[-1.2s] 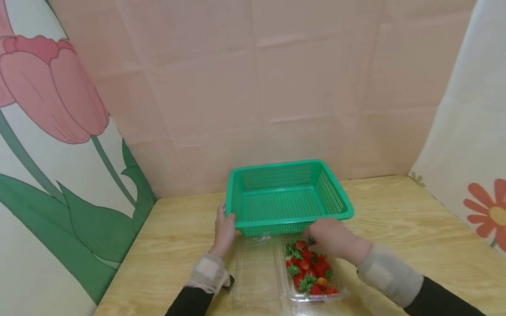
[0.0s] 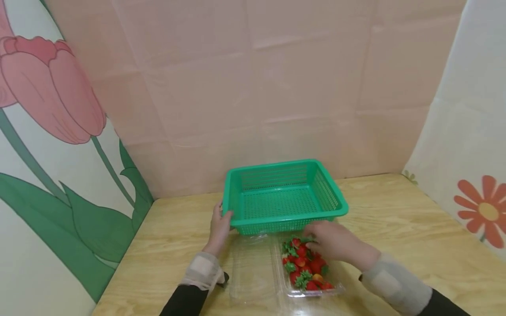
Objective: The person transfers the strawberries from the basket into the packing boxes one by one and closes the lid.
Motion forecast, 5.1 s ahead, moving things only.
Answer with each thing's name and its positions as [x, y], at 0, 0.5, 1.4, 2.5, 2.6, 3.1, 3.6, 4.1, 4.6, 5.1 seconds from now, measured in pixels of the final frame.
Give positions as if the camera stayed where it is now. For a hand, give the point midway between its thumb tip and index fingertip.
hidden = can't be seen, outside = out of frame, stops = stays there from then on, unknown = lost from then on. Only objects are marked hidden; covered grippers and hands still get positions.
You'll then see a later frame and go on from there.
clear plastic clamshell box: [283, 265] [283, 265] [284, 268] [283, 271] [283, 271] [293, 268] [305, 268] [309, 270] stops
left hand: [240, 204] [230, 211] [247, 243] [239, 237] [241, 232] [267, 214] [305, 213] [327, 228] [331, 240] [330, 246]
right hand: [319, 243] [336, 240] [338, 245] [338, 254] [338, 254] [338, 255] [338, 254] [338, 254] [339, 254] [339, 250]

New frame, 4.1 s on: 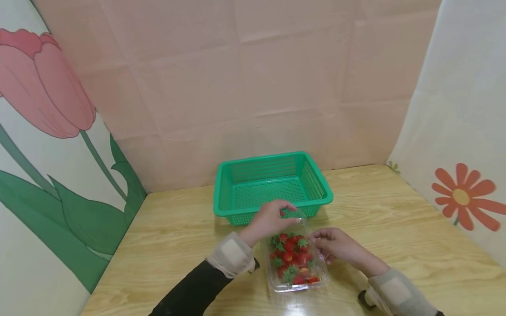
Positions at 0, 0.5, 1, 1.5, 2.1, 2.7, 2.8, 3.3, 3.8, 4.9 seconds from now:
left hand: [312, 216] [316, 228] [315, 233] [316, 239] [315, 241] [313, 242] stops
right hand: [323, 240] [323, 240] [324, 236] [321, 223] [319, 222] [318, 223] [321, 227] [334, 258] [337, 271] [335, 250]

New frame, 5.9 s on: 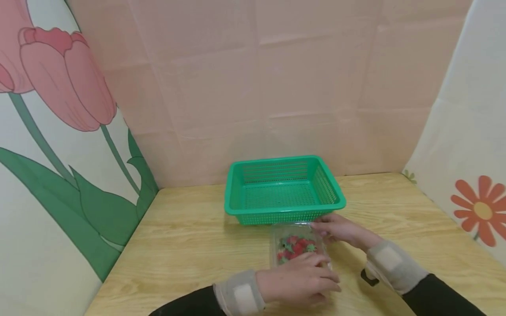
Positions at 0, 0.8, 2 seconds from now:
left hand: [345, 296] [313, 291] unknown
right hand: [325, 227] [349, 252] unknown

